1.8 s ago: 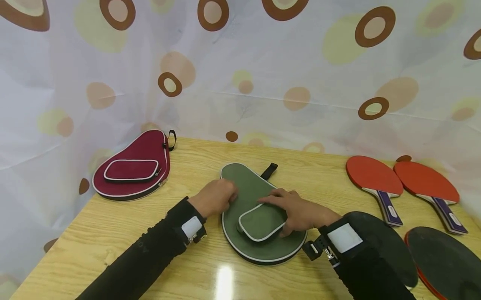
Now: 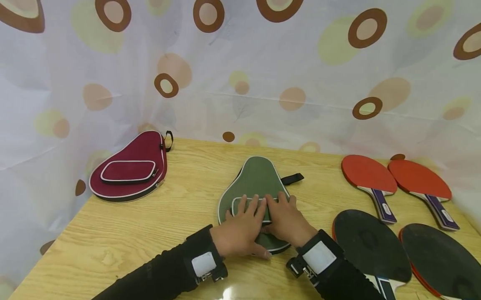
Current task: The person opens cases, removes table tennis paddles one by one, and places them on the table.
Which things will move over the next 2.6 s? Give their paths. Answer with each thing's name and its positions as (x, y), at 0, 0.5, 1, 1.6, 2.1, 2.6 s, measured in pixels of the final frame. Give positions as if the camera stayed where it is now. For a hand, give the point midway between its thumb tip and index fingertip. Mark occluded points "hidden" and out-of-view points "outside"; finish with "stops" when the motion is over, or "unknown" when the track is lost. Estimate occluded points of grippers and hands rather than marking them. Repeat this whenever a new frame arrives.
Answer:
green table tennis paddle case: (256, 205) (257, 199) (259, 185) (260, 180) (260, 177) hidden
left hand: (272, 222) (273, 215) (276, 201) (279, 195) (280, 192) unknown
right hand: (266, 211) (267, 205) (270, 190) (276, 184) (285, 188) unknown

